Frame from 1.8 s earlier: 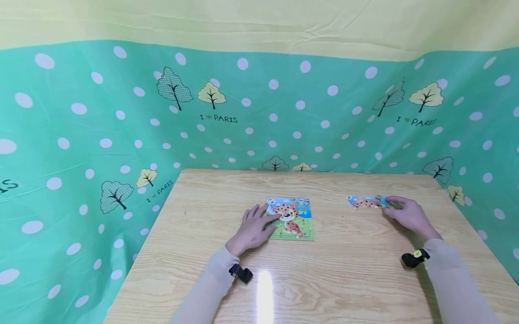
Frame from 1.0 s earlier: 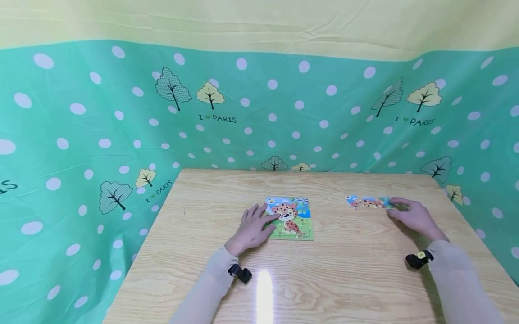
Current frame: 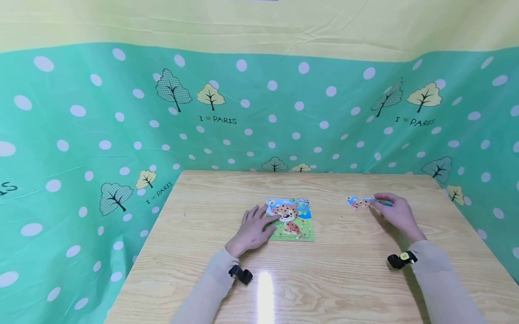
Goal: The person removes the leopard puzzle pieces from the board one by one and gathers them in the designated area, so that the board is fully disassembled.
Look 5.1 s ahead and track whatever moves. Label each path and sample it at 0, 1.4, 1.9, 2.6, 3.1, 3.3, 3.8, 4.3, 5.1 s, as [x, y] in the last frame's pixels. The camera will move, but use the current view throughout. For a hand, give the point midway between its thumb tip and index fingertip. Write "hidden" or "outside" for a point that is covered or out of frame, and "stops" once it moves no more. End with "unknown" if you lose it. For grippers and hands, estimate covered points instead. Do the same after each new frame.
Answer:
right hand: [373, 199] [331, 204] [318, 206] [299, 207] [279, 215] stops

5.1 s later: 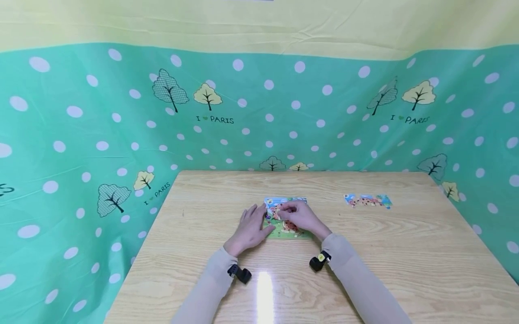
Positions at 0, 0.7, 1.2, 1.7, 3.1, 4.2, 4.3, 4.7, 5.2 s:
leopard cheek edge puzzle piece: [274, 214] [277, 212] [280, 211] [288, 212] [321, 213] [353, 218] [356, 217] stops
right hand: [275, 214] [278, 210] [281, 207] [291, 206] [326, 208] [359, 210] [362, 210] stops

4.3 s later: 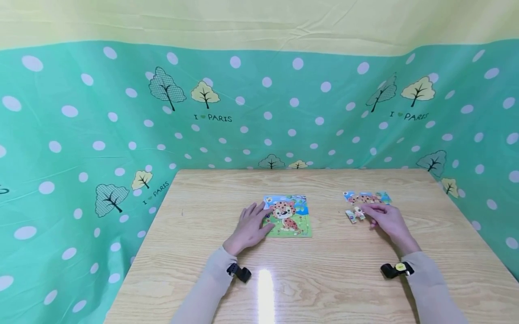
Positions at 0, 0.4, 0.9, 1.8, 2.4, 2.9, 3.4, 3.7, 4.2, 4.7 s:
right hand: [362, 207] [364, 208] [364, 208] [364, 205] [344, 205] [327, 206] [311, 209] [301, 208] [286, 212] [282, 213]

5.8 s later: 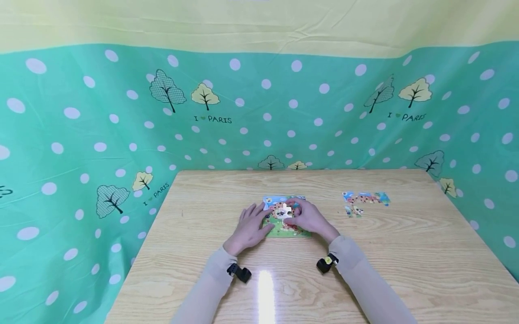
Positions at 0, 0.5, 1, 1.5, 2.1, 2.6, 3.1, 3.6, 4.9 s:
leopard face center puzzle piece: [285, 212] [284, 213] [284, 213] [286, 213] [296, 214] [309, 214] [321, 212] [337, 209] [373, 210]
right hand: [282, 213] [284, 208] [287, 209] [290, 209] [301, 208] [312, 209] [325, 205] [341, 202] [379, 204]

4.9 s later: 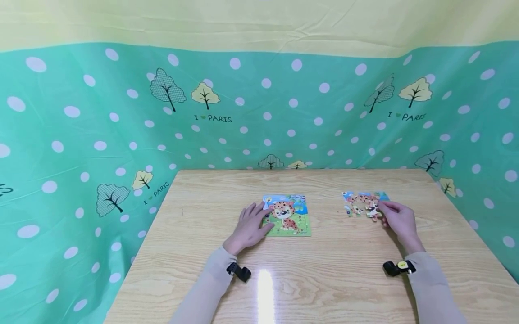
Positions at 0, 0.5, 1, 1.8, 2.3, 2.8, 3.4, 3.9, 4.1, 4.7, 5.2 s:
right hand: [379, 203] [378, 205] [377, 204] [366, 199] [341, 201] [316, 206] [301, 209] [289, 212] stops

